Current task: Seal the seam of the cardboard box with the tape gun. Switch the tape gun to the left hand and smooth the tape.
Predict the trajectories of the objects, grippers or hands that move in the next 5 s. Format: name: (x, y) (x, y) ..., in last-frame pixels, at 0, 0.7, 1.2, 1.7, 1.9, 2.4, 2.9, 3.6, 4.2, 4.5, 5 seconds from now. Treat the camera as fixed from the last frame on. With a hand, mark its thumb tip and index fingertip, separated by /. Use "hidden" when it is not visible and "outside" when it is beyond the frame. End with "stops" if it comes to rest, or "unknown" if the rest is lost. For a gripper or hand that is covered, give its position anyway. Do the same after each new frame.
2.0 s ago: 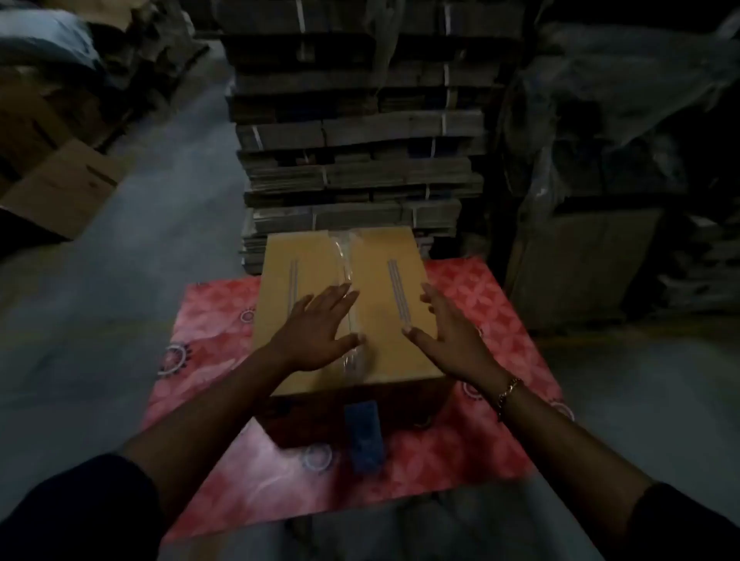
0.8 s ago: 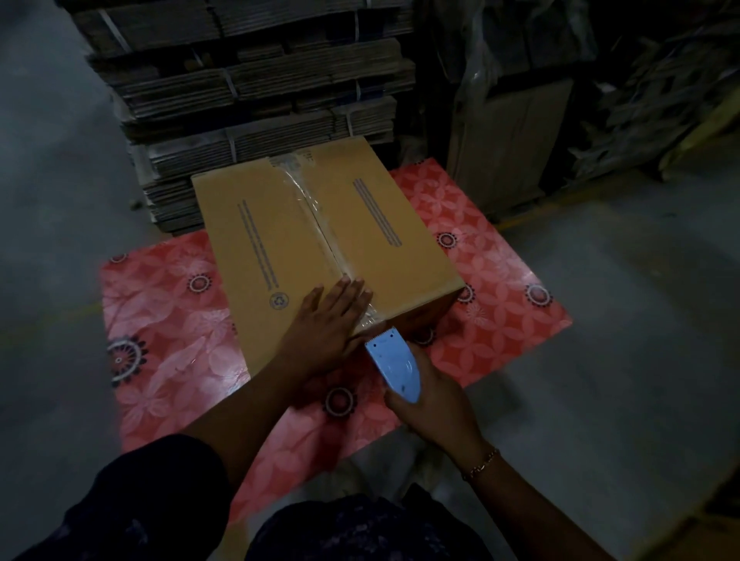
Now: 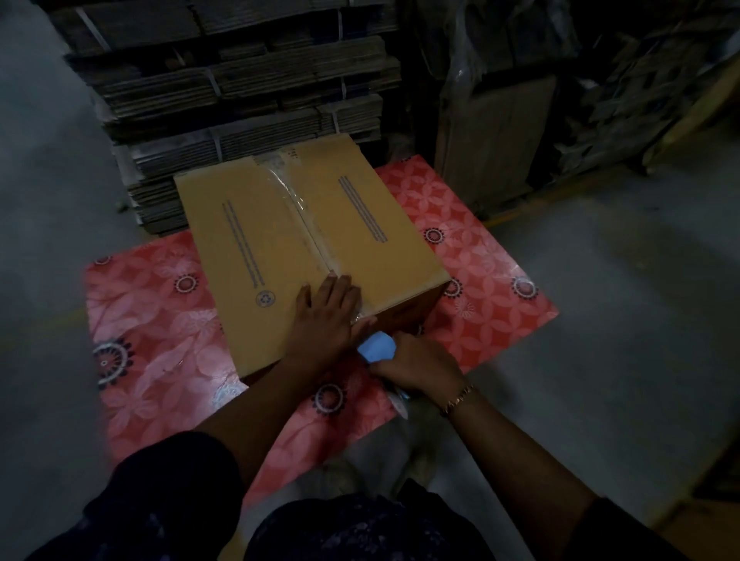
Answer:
blue tape gun with clear tape roll: (387, 365) (426, 412) (441, 419) (438, 407) (441, 403) (462, 381) (536, 335) (530, 265) (487, 217) (470, 218) (452, 220)
left hand: (369, 319)/(349, 295) (364, 327)/(345, 297) (362, 324)/(350, 294) (340, 346)/(350, 293) (378, 328)/(350, 297) (361, 332)/(350, 299) (440, 348)/(397, 263) (463, 257)/(488, 258) (427, 223)/(471, 221) (417, 221)/(454, 223) (403, 227)/(444, 227)
right hand: (367, 365)/(372, 347) (406, 403)/(421, 404) (424, 411)/(428, 404) (420, 399)/(423, 392) (420, 396)/(422, 386) (434, 375)/(433, 367) (485, 333)/(469, 306) (533, 217)/(525, 217) (497, 270)/(487, 237) (489, 261)/(479, 253) (500, 272)/(483, 267)

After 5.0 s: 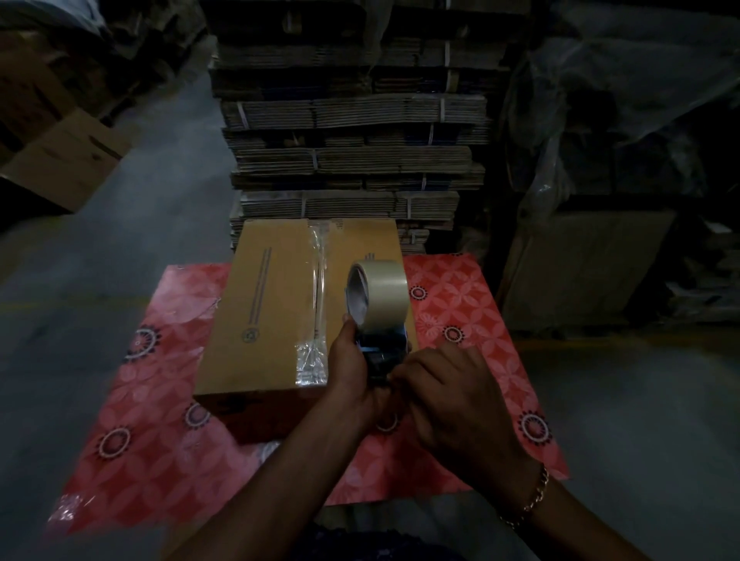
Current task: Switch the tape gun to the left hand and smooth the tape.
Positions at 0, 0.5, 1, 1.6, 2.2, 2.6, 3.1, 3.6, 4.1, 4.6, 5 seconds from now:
blue tape gun with clear tape roll: (378, 320) (388, 321) (390, 324) (392, 303) (383, 291) (383, 287) (381, 282) (385, 284) (387, 284) (387, 289) (385, 295)
left hand: (357, 313)/(399, 326) (372, 308)/(411, 324) (372, 311)/(412, 326) (406, 347)/(421, 319) (388, 338)/(409, 302) (383, 329)/(410, 299) (386, 336)/(404, 300) (388, 343)/(411, 308) (385, 348)/(411, 317) (382, 348)/(404, 320) (376, 342)/(406, 316)
right hand: (407, 387)/(395, 376) (417, 396)/(408, 386) (422, 396)/(414, 391) (422, 391)/(412, 378) (427, 375)/(438, 324) (416, 351)/(426, 319) (419, 351)/(420, 352) (411, 354)/(417, 355) (398, 355)/(418, 355) (393, 367)/(421, 354) (396, 365)/(409, 330)

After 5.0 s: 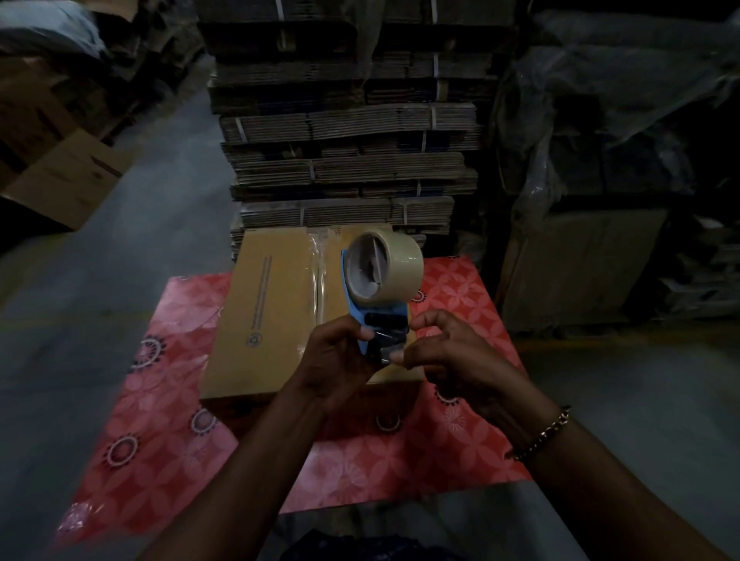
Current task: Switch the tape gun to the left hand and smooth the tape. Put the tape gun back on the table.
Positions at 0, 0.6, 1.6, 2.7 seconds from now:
blue tape gun with clear tape roll: (382, 291) (388, 295) (454, 358) (455, 327)
left hand: (374, 336)/(403, 311) (380, 333)/(404, 313) (434, 327)/(440, 367) (415, 323)/(406, 299)
right hand: (394, 358)/(406, 325) (393, 367)/(415, 324) (501, 324)/(468, 345) (458, 334)/(465, 343)

